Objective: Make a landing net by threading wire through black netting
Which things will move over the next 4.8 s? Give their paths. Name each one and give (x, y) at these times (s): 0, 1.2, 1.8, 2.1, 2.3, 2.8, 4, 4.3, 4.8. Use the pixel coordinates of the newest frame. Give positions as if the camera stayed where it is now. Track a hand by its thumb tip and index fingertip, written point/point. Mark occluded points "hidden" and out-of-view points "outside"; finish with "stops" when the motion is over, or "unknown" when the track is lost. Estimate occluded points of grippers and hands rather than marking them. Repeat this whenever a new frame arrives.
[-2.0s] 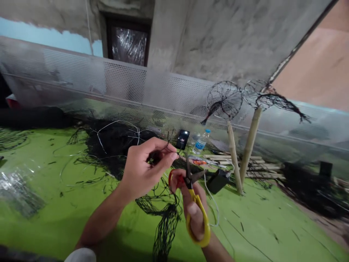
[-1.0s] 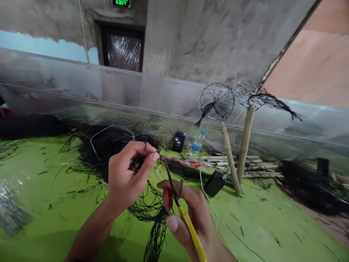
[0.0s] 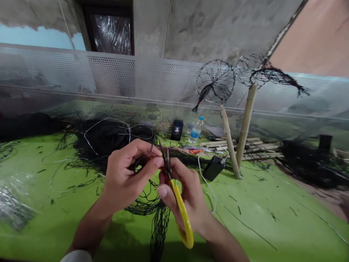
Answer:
scissors with yellow and red handles: (173, 186) (192, 169) (197, 158) (199, 158) (199, 156) (182, 169) (178, 168) (190, 157) (203, 153)
black net piece being threaded: (156, 207) (152, 198) (163, 193) (165, 190) (165, 191) (157, 192) (157, 192) (158, 192) (165, 192)
left hand: (159, 158)/(159, 157) (159, 149)/(160, 153) (172, 158)/(174, 165) (175, 159)/(175, 164) (177, 164)/(177, 163) (160, 148)/(162, 150) (163, 149)/(165, 151) (167, 152)/(168, 152) (168, 157)/(175, 142)
right hand: (153, 186)/(159, 176) (178, 178)/(175, 161) (176, 162)/(181, 145) (178, 160)/(182, 146) (175, 156)/(181, 145) (169, 181)/(164, 150) (159, 171)/(166, 163) (170, 162)/(172, 156) (174, 153)/(184, 145)

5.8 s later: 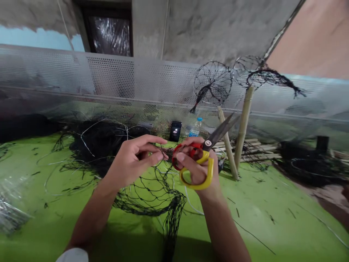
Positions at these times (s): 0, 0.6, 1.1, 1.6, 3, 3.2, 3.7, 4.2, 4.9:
scissors with yellow and red handles: (202, 151) (204, 152) (189, 162) (214, 182) (181, 171) (181, 171) (178, 170) (179, 161) (185, 152)
black net piece being threaded: (162, 196) (166, 200) (162, 199) (154, 209) (157, 208) (160, 206) (160, 204) stops
left hand: (165, 154)/(166, 144) (167, 159)/(170, 157) (165, 153)/(161, 150) (158, 154)/(159, 154) (164, 159)/(160, 162) (166, 160)/(161, 164) (163, 162)/(159, 163) (164, 155)/(160, 156) (174, 161)/(151, 156)
right hand: (178, 152)/(184, 144) (179, 147)/(187, 143) (166, 157)/(174, 150) (187, 198)/(192, 149) (167, 186)/(171, 152) (165, 190)/(169, 153) (163, 182)/(168, 159) (165, 169)/(169, 157) (169, 159)/(168, 146)

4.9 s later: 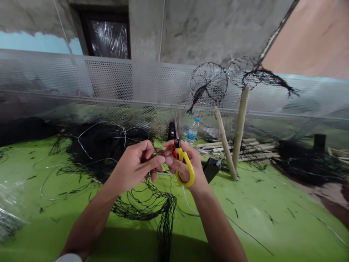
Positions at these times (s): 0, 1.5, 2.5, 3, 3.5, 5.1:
scissors with yellow and red handles: (180, 153) (198, 149) (177, 162) (174, 168) (171, 167) (162, 165)
black net piece being threaded: (155, 205) (165, 197) (150, 208) (154, 208) (153, 209) (162, 208)
left hand: (169, 162)/(146, 158) (157, 165)/(156, 160) (150, 148)/(152, 150) (154, 152)/(157, 153) (153, 154)/(156, 155) (164, 165)/(159, 155)
right hand: (164, 160)/(163, 147) (176, 147)/(182, 141) (165, 172)/(161, 151) (158, 178)/(158, 155) (156, 177)/(155, 158) (145, 172)/(151, 157)

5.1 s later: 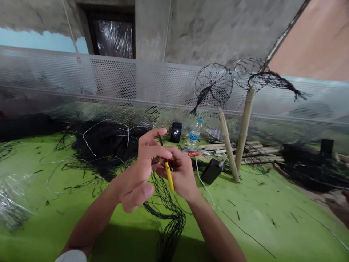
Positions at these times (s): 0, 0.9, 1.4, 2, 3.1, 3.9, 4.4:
scissors with yellow and red handles: (167, 164) (186, 159) (193, 159) (176, 168) (174, 163) (174, 161) (183, 155)
black net piece being threaded: (166, 205) (168, 204) (163, 207) (161, 210) (156, 208) (159, 207) (155, 201)
left hand: (169, 163)/(165, 154) (169, 158)/(170, 155) (160, 151)/(162, 152) (158, 153)/(160, 154) (159, 149)/(160, 153) (143, 146)/(160, 133) (148, 148)/(161, 140)
right hand: (150, 169)/(156, 155) (164, 158)/(175, 150) (181, 168)/(179, 142) (159, 179)/(160, 158) (157, 164)/(168, 167) (156, 167)/(160, 152) (163, 155)/(170, 150)

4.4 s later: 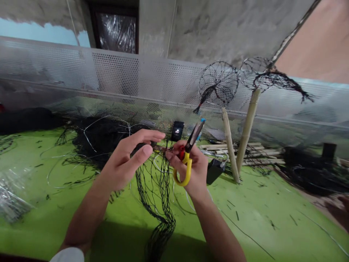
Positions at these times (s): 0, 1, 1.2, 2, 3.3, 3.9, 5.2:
scissors with yellow and red handles: (187, 154) (199, 153) (193, 153) (179, 169) (185, 161) (198, 154) (217, 152)
black net piece being threaded: (157, 200) (160, 199) (164, 199) (146, 202) (147, 207) (158, 199) (167, 192)
left hand: (152, 146)/(165, 138) (174, 152)/(183, 150) (175, 153)/(183, 153) (156, 144)/(160, 143) (164, 151)/(167, 151) (177, 164)/(174, 147) (165, 146)/(169, 141)
right hand: (166, 153)/(173, 149) (178, 148)/(186, 146) (173, 150)/(179, 145) (166, 183)/(163, 159) (168, 164)/(174, 161) (170, 159)/(179, 145) (187, 153)/(200, 146)

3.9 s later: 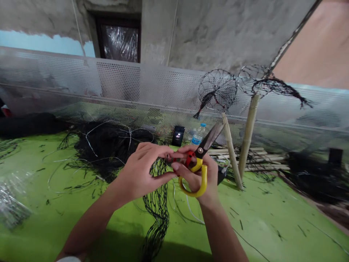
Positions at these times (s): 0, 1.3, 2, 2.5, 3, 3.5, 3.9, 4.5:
scissors with yellow and red handles: (198, 159) (217, 157) (194, 157) (181, 171) (178, 173) (176, 171) (214, 154) (234, 218)
black net piece being threaded: (158, 204) (167, 197) (156, 201) (145, 206) (144, 209) (139, 210) (137, 210) (130, 198)
left hand: (177, 169)/(174, 152) (165, 150)/(169, 146) (166, 152)/(170, 152) (161, 151)/(163, 152) (166, 155)/(167, 159) (162, 153)/(162, 160) (161, 150)/(161, 153) (133, 133)/(136, 134)
right hand: (170, 163)/(179, 150) (187, 157)/(200, 151) (173, 155)/(179, 148) (164, 180)/(166, 162) (160, 181)/(166, 167) (158, 178)/(167, 171) (200, 150)/(194, 149) (232, 212)/(237, 218)

